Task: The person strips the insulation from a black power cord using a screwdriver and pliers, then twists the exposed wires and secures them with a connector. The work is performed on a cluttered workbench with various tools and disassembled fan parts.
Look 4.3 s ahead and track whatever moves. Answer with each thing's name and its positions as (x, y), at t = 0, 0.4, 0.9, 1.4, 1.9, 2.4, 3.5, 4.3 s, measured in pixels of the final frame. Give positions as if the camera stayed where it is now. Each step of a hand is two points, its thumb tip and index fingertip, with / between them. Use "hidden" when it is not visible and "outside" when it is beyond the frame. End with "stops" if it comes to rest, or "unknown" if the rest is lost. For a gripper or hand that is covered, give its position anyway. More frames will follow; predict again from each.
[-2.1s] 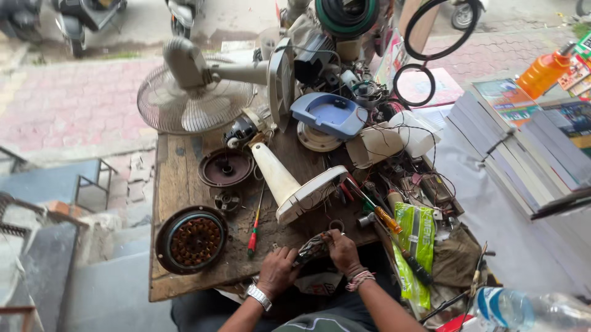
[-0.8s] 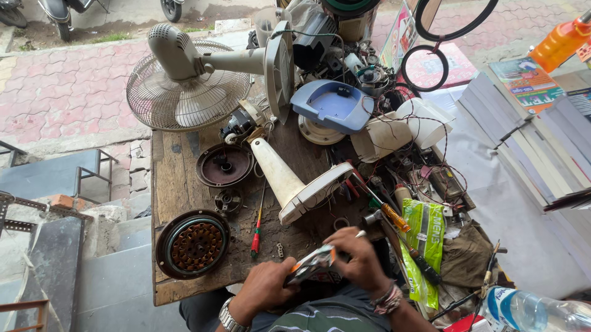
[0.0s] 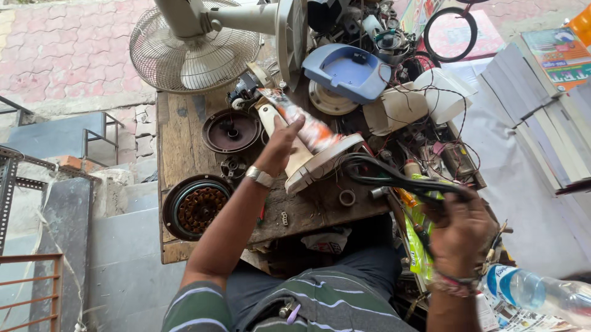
clear and orange plastic packet: (301, 121) (317, 106) stops
black power cord: (399, 182) (317, 188) (323, 152) (340, 159) (321, 169) stops
left hand: (303, 121)/(283, 113) (319, 213)/(321, 192) (320, 190)/(312, 161) (330, 207)/(318, 177) (315, 205)/(310, 171) (299, 206)/(302, 169) (306, 204)/(307, 168) (303, 203)/(303, 170)
right hand: (451, 197)/(457, 189) (346, 213)/(346, 204) (342, 192)/(341, 176) (334, 181)/(329, 173) (326, 184)/(327, 178) (317, 187)/(320, 180) (320, 185)/(322, 179) (323, 182)/(322, 193)

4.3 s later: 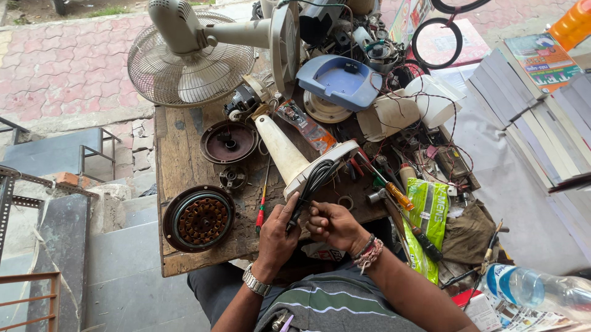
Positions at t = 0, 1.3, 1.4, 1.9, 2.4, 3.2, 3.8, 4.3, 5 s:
black power cord: (309, 189) (319, 194) (314, 198) (306, 182) (309, 181) (311, 184) (246, 182) (264, 175) (237, 180)
left hand: (297, 224)/(295, 191) (298, 232)/(299, 199) (299, 232)/(299, 200) (302, 216)/(296, 185) (296, 213)/(294, 185) (291, 203)/(296, 183) (257, 220)/(253, 202) (243, 194)/(253, 184) (227, 186)/(234, 173)
right hand: (316, 201)/(315, 213) (320, 209)/(314, 216) (323, 202)/(316, 212) (313, 194)/(317, 189) (318, 194)/(314, 194) (328, 189)/(328, 190) (420, 171)/(427, 168) (308, 218)/(306, 205) (297, 234)/(294, 220)

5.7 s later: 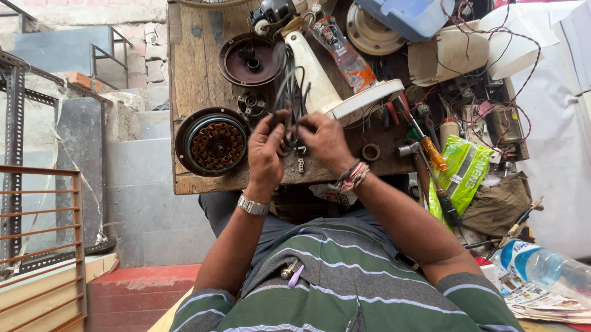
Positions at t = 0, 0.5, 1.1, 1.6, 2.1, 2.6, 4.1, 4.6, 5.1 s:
black power cord: (289, 97) (269, 93) (282, 107) (272, 108) (269, 107) stops
small green cutter: hidden hidden hidden hidden hidden hidden (355, 149) (336, 159) (344, 155)
left hand: (282, 126)/(284, 113) (273, 128)/(265, 109) (303, 174)/(305, 163) (299, 151)/(296, 149) (322, 161)/(319, 157) (318, 157)/(314, 158) (349, 168)/(345, 143) (336, 159)/(340, 145) (342, 165)/(343, 149)
right hand: (296, 127)/(298, 121) (327, 143)/(321, 141) (327, 180)/(328, 175) (335, 178)/(333, 179) (343, 170)/(345, 176) (406, 147)/(410, 143) (369, 150)/(363, 152) (350, 154)/(354, 146) (349, 152)/(352, 149)

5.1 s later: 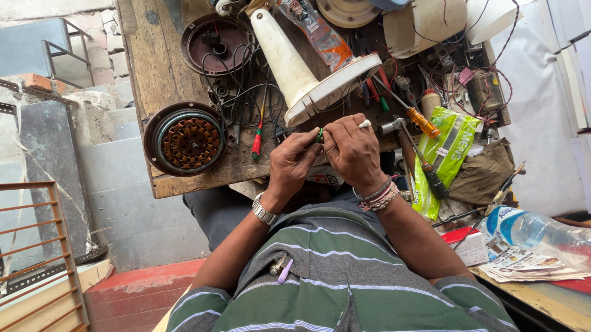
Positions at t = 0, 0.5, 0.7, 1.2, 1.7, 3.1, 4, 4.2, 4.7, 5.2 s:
small green cutter: (319, 136) (320, 134) (321, 136) (325, 136) (318, 158) (359, 182) hidden hidden hidden hidden
left hand: (318, 145)/(318, 129) (318, 145)/(318, 127) (319, 146)/(321, 128) (314, 143)/(319, 142) (307, 151)/(307, 152) (286, 146)/(288, 147) (297, 144)/(295, 138) (299, 143)/(299, 136) (307, 145)/(302, 138) (296, 124)/(293, 118)
right hand: (324, 132)/(327, 129) (324, 137)/(327, 135) (327, 127)/(331, 135) (333, 125)/(331, 124) (320, 160)/(316, 138) (353, 158)/(349, 157) (326, 142)/(322, 142) (326, 144)/(326, 139) (329, 152)/(327, 145) (320, 128)/(317, 121)

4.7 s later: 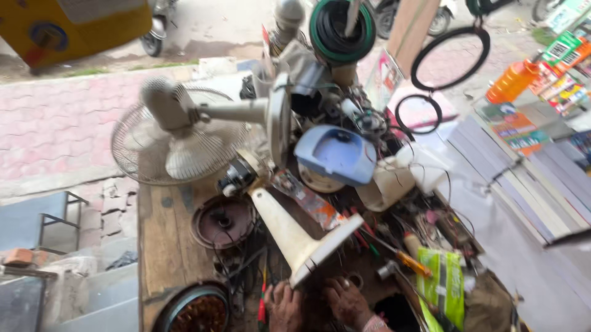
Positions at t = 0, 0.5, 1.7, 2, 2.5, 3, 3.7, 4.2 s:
left hand: (304, 293)/(298, 285) (292, 273)/(288, 268) (290, 280)/(290, 269) (290, 284)/(289, 272) (291, 281)/(291, 273) (292, 282)/(293, 273) (290, 273)/(287, 268) (291, 269)/(282, 262)
right hand: (327, 297)/(324, 289) (314, 273)/(311, 267) (360, 230)/(366, 231) (316, 262)/(317, 259) (319, 258)/(321, 252) (322, 256)/(324, 251) (308, 266)/(308, 260) (315, 266)/(317, 260)

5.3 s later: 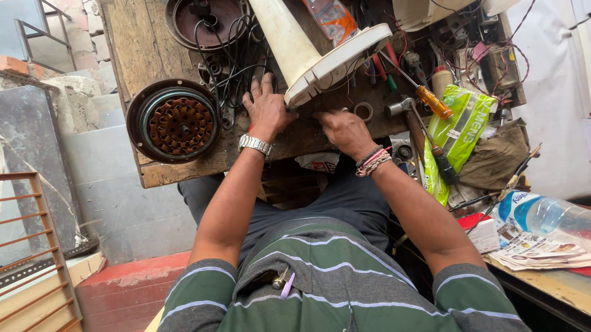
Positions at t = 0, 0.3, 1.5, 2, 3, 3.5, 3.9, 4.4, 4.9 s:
right hand: (325, 125)/(316, 115) (318, 126)/(308, 114) (314, 126)/(298, 114) (315, 129)/(302, 116) (318, 126)/(305, 113) (320, 124)/(306, 113) (323, 127)/(308, 114) (329, 128)/(314, 115) (332, 127)/(319, 117)

